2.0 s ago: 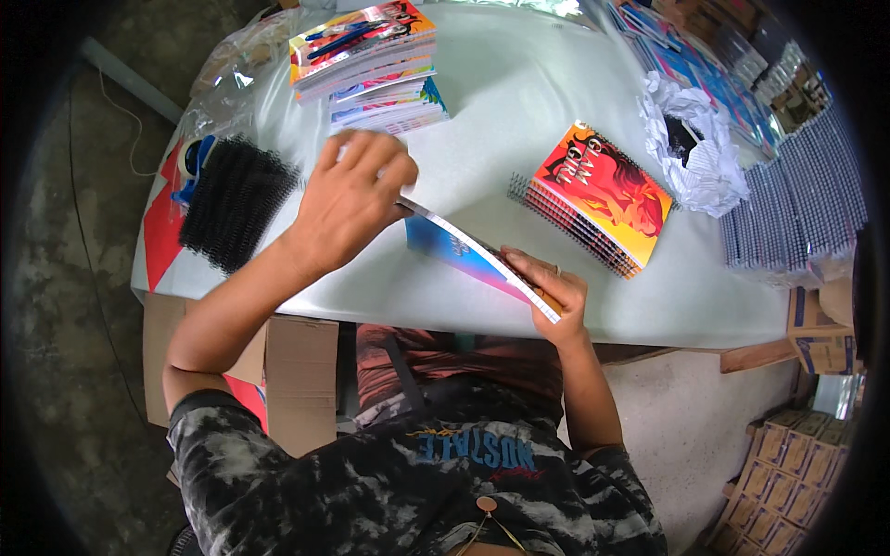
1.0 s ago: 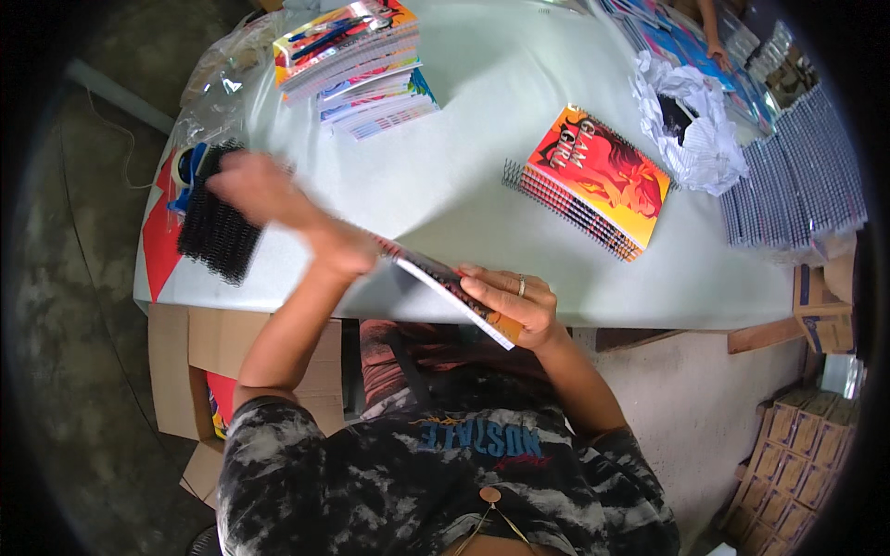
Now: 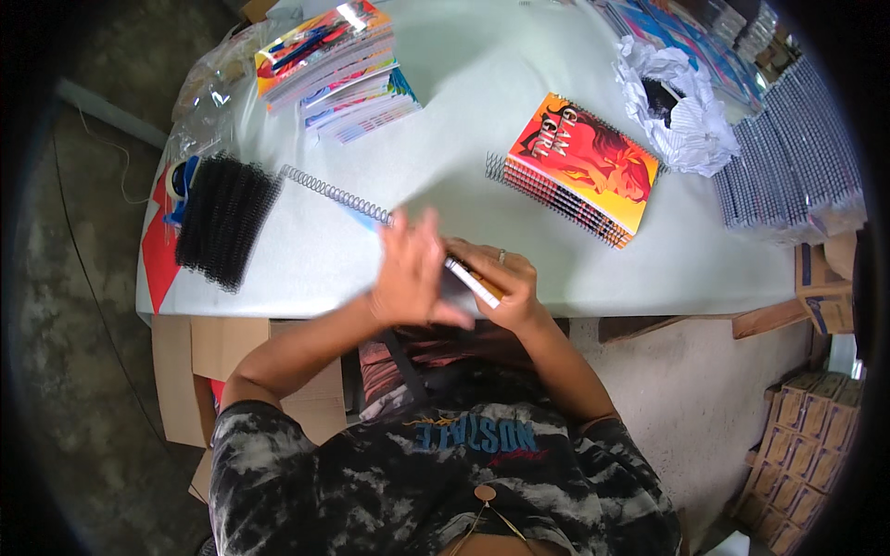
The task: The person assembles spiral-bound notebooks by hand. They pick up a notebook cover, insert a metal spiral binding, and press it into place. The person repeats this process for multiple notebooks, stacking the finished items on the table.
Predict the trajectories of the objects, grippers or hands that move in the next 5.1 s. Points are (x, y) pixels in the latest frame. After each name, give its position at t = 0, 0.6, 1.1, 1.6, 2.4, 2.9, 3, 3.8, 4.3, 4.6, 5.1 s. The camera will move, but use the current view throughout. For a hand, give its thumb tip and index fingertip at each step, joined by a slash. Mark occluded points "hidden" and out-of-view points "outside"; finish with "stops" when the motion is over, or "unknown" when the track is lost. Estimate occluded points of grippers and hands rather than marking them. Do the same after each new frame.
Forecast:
red and yellow Glam Girl notebook: (451, 267) (466, 280) (431, 290) (448, 261) (588, 156) stops
black spiral coil: (362, 207) (366, 214) (407, 216) (483, 223) (572, 193) (559, 190) stops
red and yellow Glam Girl notebook: (321, 42) (321, 42) (321, 42) (321, 42) (321, 42) (321, 42) (321, 42) (319, 42) (351, 141) (368, 164) (373, 157)
stack of unbound red and yellow notebooks: (328, 64) (328, 64) (328, 64) (328, 64) (328, 64) (328, 64) (328, 64) (321, 57) (351, 151) (379, 173) (390, 167)
blue pens: (302, 47) (302, 47) (302, 47) (302, 47) (302, 47) (302, 47) (302, 47) (302, 47) (302, 47) (302, 47) (303, 129)
left hand: (464, 335)/(441, 243) (474, 326)/(457, 254) (376, 226)/(387, 211) (415, 196)/(399, 172) (516, 141)/(515, 138) (305, 58)/(300, 49) (303, 58)/(301, 51) (279, 53)/(296, 65) (301, 169)/(321, 156) (334, 171)/(349, 172) (314, 143)/(301, 139)
right hand: (456, 278)/(450, 247) (437, 277)/(432, 235) (422, 235)/(419, 214) (458, 208)/(480, 191) (620, 210)/(642, 203) (549, 157)/(559, 136) (524, 137)/(527, 118) outside outside (402, 256)/(388, 200) (415, 218)/(407, 197)

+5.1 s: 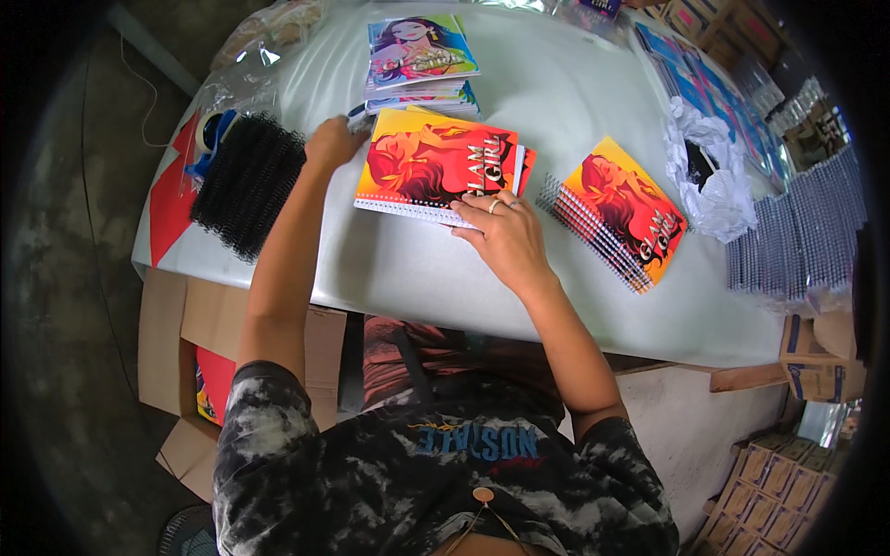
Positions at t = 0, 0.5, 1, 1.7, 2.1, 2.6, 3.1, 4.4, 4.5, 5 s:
red and yellow Glam Girl notebook: (438, 161) (458, 176) (480, 278) (472, 264) (476, 259) (479, 269) (491, 245) (476, 258) (474, 261) (448, 300)
black spiral coil: hidden hidden hidden hidden hidden (299, 166) (343, 217) (382, 211) (385, 214) (335, 229)
blue pens: (356, 114) (413, 54) stops
left hand: (358, 130)/(344, 123) (394, 62)/(374, 60) (422, 276)/(416, 253) (291, 222)/(275, 219) (287, 194)/(275, 193) (288, 193)/(275, 193) (307, 183)/(311, 169) (380, 226)/(387, 195) (388, 223)/(393, 194) (373, 273)/(300, 193)
right hand: (460, 230)/(457, 208) (496, 241)/(506, 229) (526, 296)/(572, 267) (512, 284)/(506, 260) (519, 281)/(514, 259) (517, 289)/(514, 262) (536, 266)/(536, 239) (521, 280)/(516, 253) (520, 282)/(512, 257) (482, 318)/(478, 292)

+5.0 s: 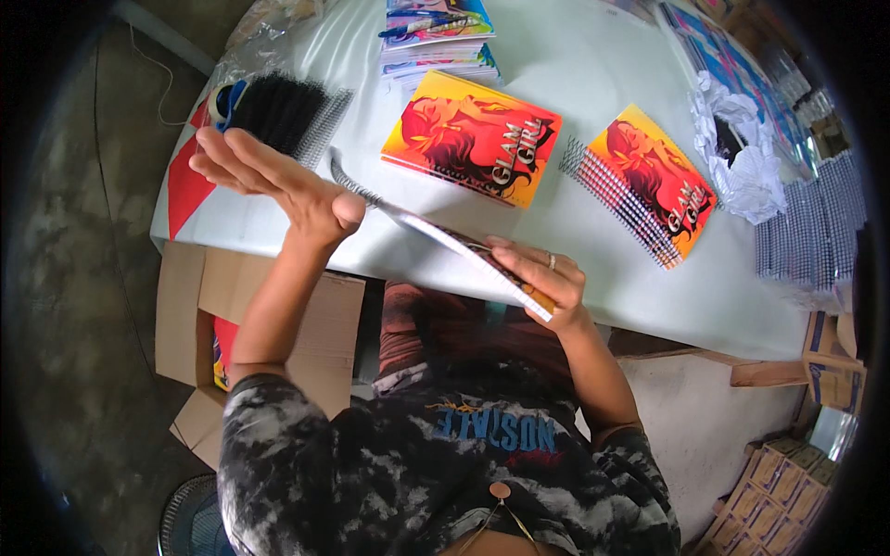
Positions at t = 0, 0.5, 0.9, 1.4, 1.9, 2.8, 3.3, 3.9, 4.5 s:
red and yellow Glam Girl notebook: (466, 257) (481, 257) (479, 242) (465, 262) (480, 267) (478, 246) (475, 250) (450, 261) (457, 267)
black spiral coil: (353, 186) (348, 167) (393, 193) (340, 186) (379, 204) (406, 196) (384, 174) (428, 232) (412, 217)
left hand: (391, 231)/(318, 151) (429, 284)/(375, 188) (405, 169)/(375, 179) (427, 285)/(357, 163) (442, 318)/(410, 234) (471, 310)/(452, 228) (474, 278)/(440, 174) (476, 299)/(414, 193) (493, 333)/(476, 242)
right hand: (503, 281)/(499, 251) (513, 276)/(510, 251) (514, 268)/(512, 235) (506, 288)/(501, 263) (509, 279)/(510, 253) (509, 265)/(510, 235) (505, 265)/(495, 237) (485, 280)/(476, 253) (476, 278)/(474, 247)

